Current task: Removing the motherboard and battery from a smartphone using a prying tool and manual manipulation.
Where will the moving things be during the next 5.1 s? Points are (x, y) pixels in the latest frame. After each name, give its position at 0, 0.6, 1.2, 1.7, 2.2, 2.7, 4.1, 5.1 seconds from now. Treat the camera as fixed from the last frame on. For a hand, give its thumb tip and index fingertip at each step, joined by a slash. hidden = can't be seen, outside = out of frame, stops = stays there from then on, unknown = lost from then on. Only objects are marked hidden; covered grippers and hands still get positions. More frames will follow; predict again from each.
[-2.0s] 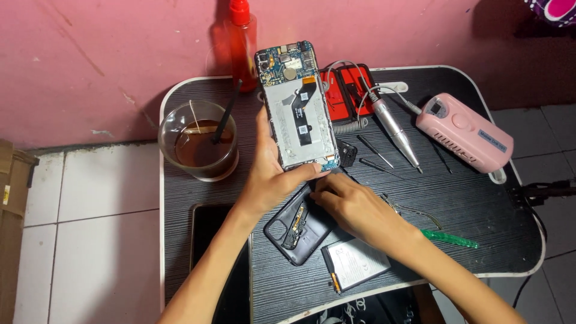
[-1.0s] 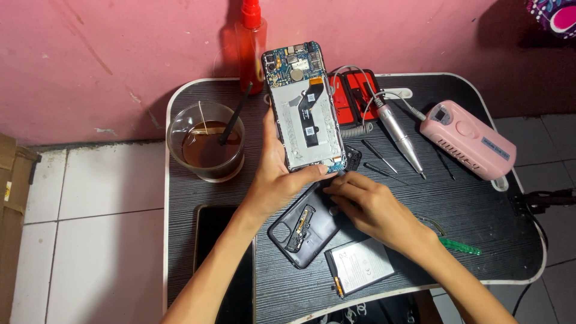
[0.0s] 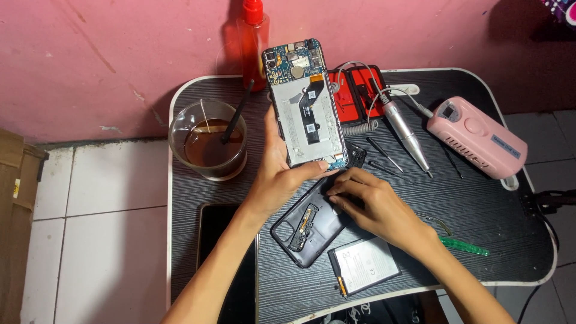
opened smartphone with exposed circuit board: (305, 106) (302, 102) (307, 108) (309, 110) (311, 110) (311, 110) (313, 116) (314, 117)
left hand: (326, 164)/(287, 98) (323, 162)/(280, 95) (323, 166)/(286, 96) (322, 169)/(291, 96) (323, 175)/(295, 99) (326, 174)/(280, 86) (325, 176)/(302, 106) (323, 175)/(291, 104)
right hand: (332, 201)/(329, 195) (332, 215)/(325, 205) (361, 172)/(358, 170) (346, 171)/(343, 167) (346, 172)/(344, 168) (345, 171)/(344, 168) (347, 175)/(346, 167) (349, 173)/(345, 174)

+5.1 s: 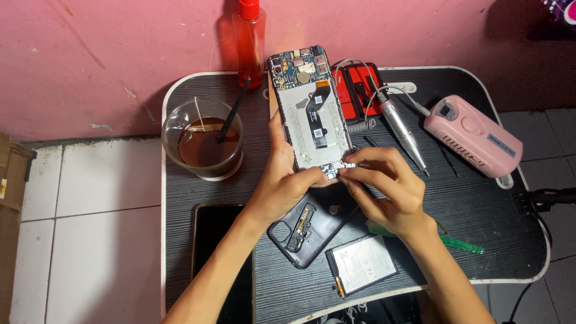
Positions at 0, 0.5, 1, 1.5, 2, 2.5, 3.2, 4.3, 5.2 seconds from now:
opened smartphone with exposed circuit board: (311, 114) (311, 118) (313, 117) (326, 126) (325, 125) (323, 120) (320, 116) (322, 121) (320, 123)
left hand: (320, 173)/(288, 101) (319, 174)/(290, 105) (320, 172)/(292, 100) (331, 188)/(314, 114) (330, 191)/(309, 110) (333, 185)/(305, 106) (332, 183)/(305, 105) (340, 182)/(303, 95) (343, 184)/(314, 115)
right hand: (346, 171)/(342, 172) (342, 175)/(345, 164) (447, 181)/(441, 176) (352, 188)/(351, 148) (347, 189)/(345, 159) (350, 186)/(349, 154) (341, 176)/(340, 155) (372, 157)/(372, 145) (394, 158)/(402, 150)

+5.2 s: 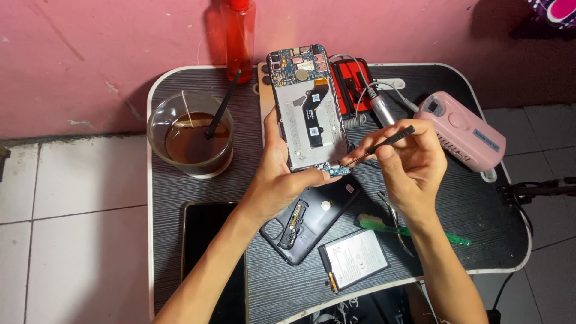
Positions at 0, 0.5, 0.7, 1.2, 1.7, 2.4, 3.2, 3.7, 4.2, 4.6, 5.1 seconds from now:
small black-handled screwdriver: (378, 147) (379, 154) (377, 154) (377, 155) (375, 157) (365, 170) stops
right hand: (382, 146)/(390, 138) (379, 156)/(394, 145) (376, 156)/(391, 146) (375, 159)/(389, 147) (373, 161)/(389, 151) (360, 178)/(399, 151) (366, 177)/(373, 170) (362, 176)/(372, 169) (372, 184)/(379, 165) (362, 180)/(388, 180) (369, 183)/(377, 169)

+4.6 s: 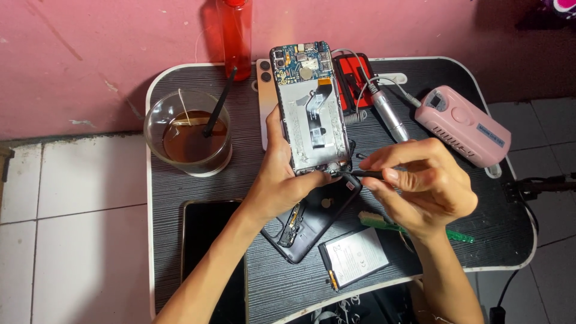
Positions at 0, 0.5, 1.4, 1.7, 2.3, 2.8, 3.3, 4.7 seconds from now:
left hand: (335, 173)/(299, 100) (338, 175)/(300, 100) (334, 171)/(299, 98) (337, 172)/(298, 98) (333, 170)/(294, 97) (332, 169)/(292, 95) (330, 168)/(291, 94) (335, 169)/(287, 88)
right hand: (363, 179)/(389, 179) (369, 182)/(378, 168) (357, 178)/(381, 168) (355, 176)/(386, 156) (368, 164)/(373, 163) (367, 165)/(376, 162) (366, 165)/(379, 165) (368, 169)/(383, 176)

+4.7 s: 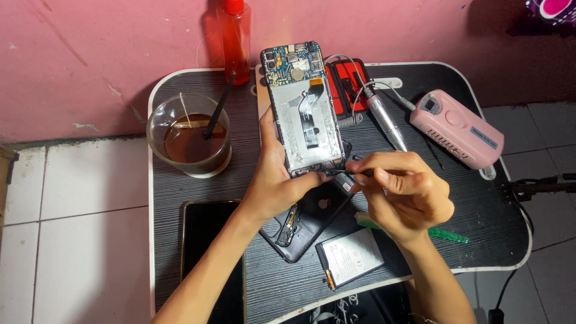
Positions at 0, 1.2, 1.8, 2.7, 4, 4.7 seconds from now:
opened smartphone with exposed circuit board: (303, 111) (303, 108) (304, 109) (304, 107) (318, 114) (314, 109)
small black-handled screwdriver: (360, 172) (359, 167) (360, 168) (362, 168) (384, 167) (395, 186)
left hand: (332, 172)/(285, 95) (328, 169)/(275, 87) (334, 169)/(270, 83) (332, 170)/(272, 85) (336, 180)/(305, 102) (333, 177)/(293, 97)
right hand: (363, 173)/(378, 179) (372, 170)/(376, 163) (360, 170)/(379, 174) (362, 170)/(379, 176) (399, 168)/(421, 167) (402, 191)/(419, 184)

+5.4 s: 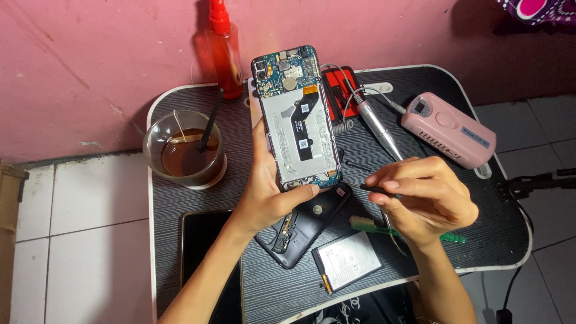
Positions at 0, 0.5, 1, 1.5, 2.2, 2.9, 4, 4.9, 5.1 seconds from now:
opened smartphone with exposed circuit board: (296, 118) (307, 125) (307, 123) (308, 125) (297, 120) stops
small black-handled screwdriver: (371, 188) (360, 187) (364, 192) (354, 201) (341, 191) (346, 191) (342, 192) (338, 178) (343, 178)
left hand: (319, 184)/(275, 107) (331, 196)/(294, 115) (329, 198)/(292, 113) (331, 197)/(293, 116) (324, 189)/(278, 106) (325, 186)/(278, 108) (326, 190)/(280, 106) (321, 184)/(276, 101) (321, 187)/(280, 108)
right hand: (370, 192)/(390, 185) (368, 192)/(382, 185) (371, 193)/(385, 189) (358, 208)/(372, 198) (356, 195)/(354, 194) (342, 197)/(361, 189) (337, 194)/(351, 185) (353, 185)/(338, 167) (340, 180)/(346, 167)

